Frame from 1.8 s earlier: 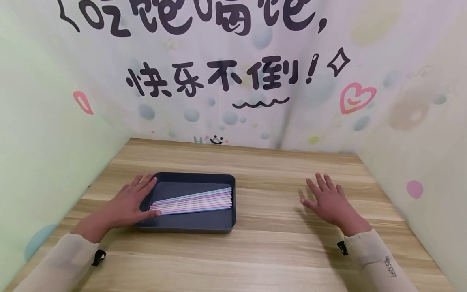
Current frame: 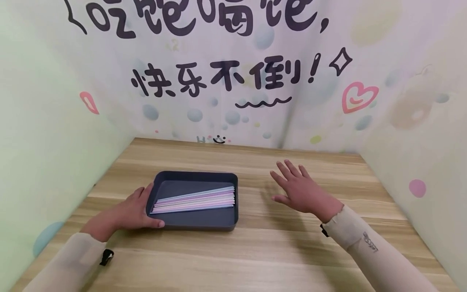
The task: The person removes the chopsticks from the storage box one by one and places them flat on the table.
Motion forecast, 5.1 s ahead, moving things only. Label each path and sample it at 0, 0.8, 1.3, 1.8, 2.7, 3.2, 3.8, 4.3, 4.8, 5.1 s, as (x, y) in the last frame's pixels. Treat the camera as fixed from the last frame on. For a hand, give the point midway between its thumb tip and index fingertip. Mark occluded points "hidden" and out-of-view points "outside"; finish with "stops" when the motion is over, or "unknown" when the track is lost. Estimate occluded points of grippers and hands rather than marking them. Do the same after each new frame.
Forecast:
right hand: (271, 186) (241, 181) (221, 182) (207, 180) (193, 190) (193, 188) (195, 191) stops

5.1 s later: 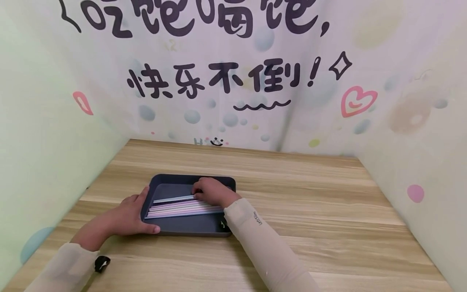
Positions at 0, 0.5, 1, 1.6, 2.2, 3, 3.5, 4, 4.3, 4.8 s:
light blue chopstick: (192, 196) (192, 196) (193, 197) (192, 196) (192, 192) (196, 182) (220, 176) (254, 177) (270, 178) (286, 178)
right hand: (193, 195) (193, 195) (193, 196) (193, 196) (192, 193) (196, 182) (220, 176) (252, 177) (269, 178) (286, 177)

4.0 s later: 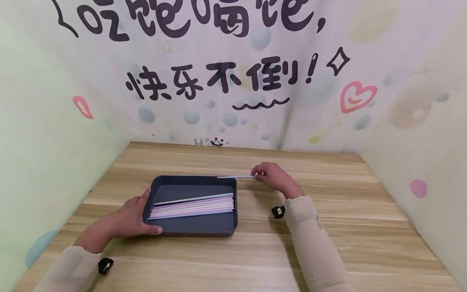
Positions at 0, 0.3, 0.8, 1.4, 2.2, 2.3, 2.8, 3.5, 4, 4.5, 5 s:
light blue chopstick: (255, 176) (271, 177) (286, 176) (291, 175) stops
right hand: (253, 176) (269, 177) (286, 175) (289, 175) (290, 175) (289, 174) (266, 170) (235, 168) (219, 172) (200, 180) (190, 194)

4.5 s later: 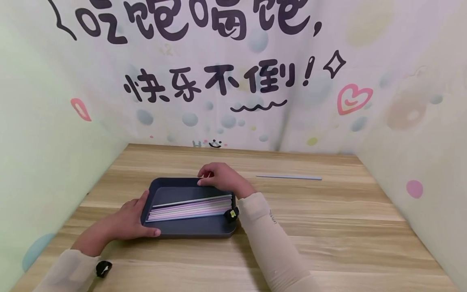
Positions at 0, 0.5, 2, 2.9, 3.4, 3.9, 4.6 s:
right hand: (198, 181) (189, 196) (194, 202) (195, 200) (195, 200) (194, 198) (195, 194)

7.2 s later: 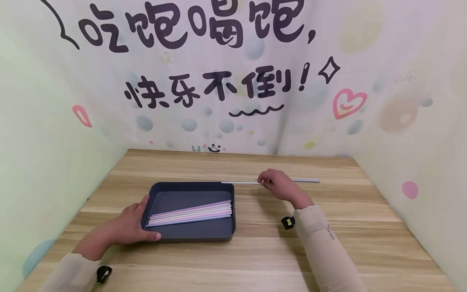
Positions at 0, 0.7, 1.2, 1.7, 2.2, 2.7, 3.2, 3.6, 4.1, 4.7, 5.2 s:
pale green chopstick: (261, 183) (286, 187) stops
right hand: (259, 183) (286, 187) (293, 188) (290, 187) (289, 186) (289, 186) (289, 186) (289, 185) (285, 183) (263, 178) (246, 176)

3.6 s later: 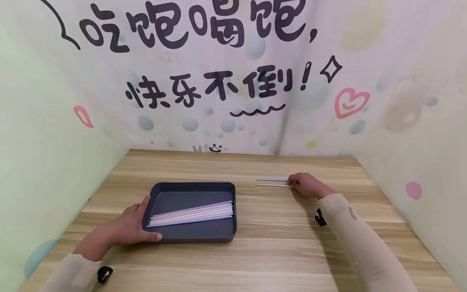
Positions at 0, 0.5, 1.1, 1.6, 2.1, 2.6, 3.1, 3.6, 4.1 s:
right hand: (290, 185) (287, 183) (264, 178) (247, 176) (230, 178) (215, 179) (198, 186) (190, 195) (193, 202)

